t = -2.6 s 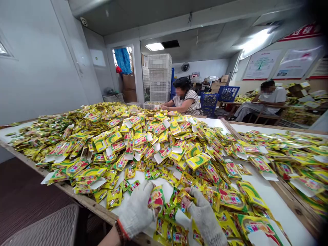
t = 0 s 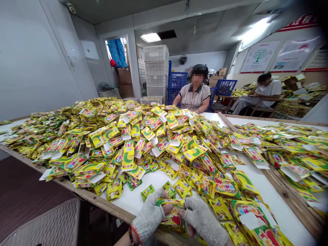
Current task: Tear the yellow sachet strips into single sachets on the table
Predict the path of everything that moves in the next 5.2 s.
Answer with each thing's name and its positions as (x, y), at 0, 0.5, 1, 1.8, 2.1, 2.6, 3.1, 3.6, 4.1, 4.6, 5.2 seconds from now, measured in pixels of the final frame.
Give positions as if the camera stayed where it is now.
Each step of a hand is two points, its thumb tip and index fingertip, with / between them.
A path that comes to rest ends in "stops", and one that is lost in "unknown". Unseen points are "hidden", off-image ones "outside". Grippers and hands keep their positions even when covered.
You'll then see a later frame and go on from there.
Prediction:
bunch of yellow and green sachets: hidden hidden (183, 189) (172, 193) (177, 195) (179, 190) (185, 190) (176, 194) (180, 195) (184, 191) (182, 201)
small yellow printed carton: (136, 172) (136, 172) (136, 172) (136, 172) (136, 172) (140, 170) (157, 190) (163, 196) (167, 202) (167, 197) (169, 203)
left hand: (174, 203)/(168, 199) (150, 196)/(148, 187) (153, 186)/(150, 188) (173, 191)/(166, 188) (150, 184)/(154, 176) (137, 173)/(144, 168) (162, 195)/(156, 175) (161, 207)/(161, 179) (157, 213)/(161, 188) (160, 213)/(163, 186) (161, 213)/(168, 192)
right hand: (178, 209)/(185, 217) (213, 181)/(209, 182) (184, 195)/(186, 186) (176, 188)/(179, 195) (175, 190)/(176, 187) (179, 189)/(180, 183) (184, 186)/(186, 181) (175, 190)/(175, 184) (182, 190)/(184, 183) (183, 187)/(183, 184) (183, 198)/(179, 197)

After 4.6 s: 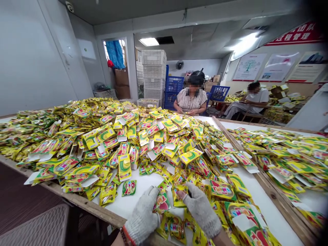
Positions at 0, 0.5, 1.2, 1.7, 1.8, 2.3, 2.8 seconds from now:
bunch of yellow and green sachets: (179, 195) (178, 204) (175, 206) hidden hidden hidden hidden
small yellow printed carton: (162, 201) (164, 207) (165, 211) (165, 215) (166, 211) (162, 204) hidden
left hand: (154, 218)/(159, 190) (156, 218)/(164, 196) (158, 222)/(164, 196) (155, 223)/(167, 197) (155, 223)/(166, 196) (166, 209)/(162, 197) (161, 186)/(158, 184)
right hand: (179, 191)/(179, 188) (178, 201)/(175, 201) (177, 202)/(173, 200) (171, 210)/(175, 221) (172, 209)/(172, 217) (170, 206)/(165, 211) (237, 185)/(226, 186)

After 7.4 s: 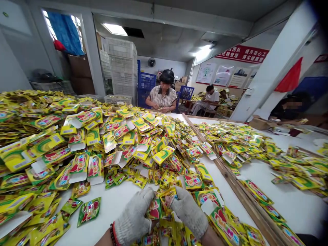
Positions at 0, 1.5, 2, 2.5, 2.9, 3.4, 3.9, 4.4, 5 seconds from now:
small yellow printed carton: (154, 208) (156, 205) (258, 161) hidden hidden hidden hidden hidden hidden
bunch of yellow and green sachets: hidden hidden hidden (146, 190) (150, 192) (146, 199) (148, 199) (158, 190) (161, 207)
small yellow printed carton: hidden hidden hidden hidden hidden hidden (91, 171) (133, 203) (142, 209)
left hand: (150, 218)/(155, 199) (156, 208)/(151, 205) (130, 197)/(135, 185) (127, 201)/(130, 189) (129, 197)/(128, 191) (143, 201)/(140, 194) (93, 172)/(104, 168) (127, 210)/(130, 191) (140, 220)/(144, 195)
right hand: (165, 198)/(166, 199) (156, 209)/(156, 215) (221, 180)/(210, 180) (149, 196)/(147, 186) (151, 192)/(151, 194) (147, 198)/(147, 193) (147, 197)/(146, 191) (157, 188)/(155, 188) (160, 202)/(158, 202)

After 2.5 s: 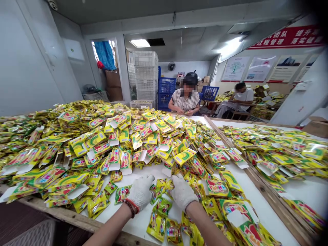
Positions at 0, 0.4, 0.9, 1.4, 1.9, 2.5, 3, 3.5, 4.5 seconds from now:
bunch of yellow and green sachets: (168, 186) (172, 188) (168, 193) (170, 193) (180, 187) (183, 203) (182, 200) hidden hidden
small yellow printed carton: hidden hidden hidden (124, 162) (156, 194) (165, 201) (172, 204) (173, 203) hidden
left hand: (152, 192)/(153, 182) (154, 188)/(153, 183) (166, 194)/(163, 188) (126, 163)/(133, 161) (152, 199)/(154, 184) (163, 210)/(166, 190) (163, 211)/(171, 195) (168, 212)/(173, 192) (155, 181)/(157, 182)
right hand: (170, 192)/(169, 183) (172, 188)/(173, 190) (169, 192)/(169, 188) (169, 190)/(168, 186) (179, 184)/(177, 185) (182, 198)/(179, 198) (182, 200)/(177, 199) (173, 208)/(170, 213) (170, 208)/(165, 200)

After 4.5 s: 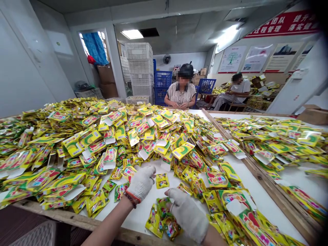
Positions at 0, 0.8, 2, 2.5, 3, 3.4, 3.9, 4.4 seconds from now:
bunch of yellow and green sachets: (165, 205) (170, 187) (182, 194) (182, 201) (181, 194) (183, 196) hidden hidden
small yellow printed carton: (130, 174) (130, 174) (162, 195) (162, 199) (170, 197) (171, 197) (172, 199) (172, 200)
left hand: (154, 177)/(156, 178) (173, 187)/(175, 191) (158, 204)/(161, 188) (158, 208)/(163, 191) (167, 207)/(168, 192) (165, 208)/(168, 189) (166, 210)/(170, 190) (169, 200)/(167, 199)
right hand: (170, 203)/(165, 195) (171, 187)/(172, 185) (182, 190)/(178, 188) (182, 198)/(177, 195) (181, 193)/(177, 189) (181, 194)/(178, 189) (175, 198)/(174, 202) (177, 204)/(182, 211)

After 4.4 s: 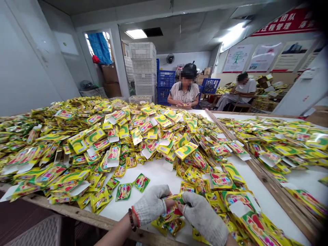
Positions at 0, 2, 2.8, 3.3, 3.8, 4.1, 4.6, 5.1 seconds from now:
bunch of yellow sachets: hidden (175, 193) (200, 182) (194, 183) (182, 188) (182, 186) hidden hidden
small yellow printed carton: (113, 156) (112, 144) (146, 168) (171, 186) (173, 192) (174, 191) (175, 192) hidden
left hand: (171, 199)/(169, 199) (115, 161)/(123, 152) unknown
right hand: (179, 204)/(184, 210) (176, 189)/(175, 186) (203, 177)/(200, 170) (196, 180)/(194, 175) (184, 190)/(180, 183) (183, 187)/(180, 181) (175, 193)/(178, 202) unknown

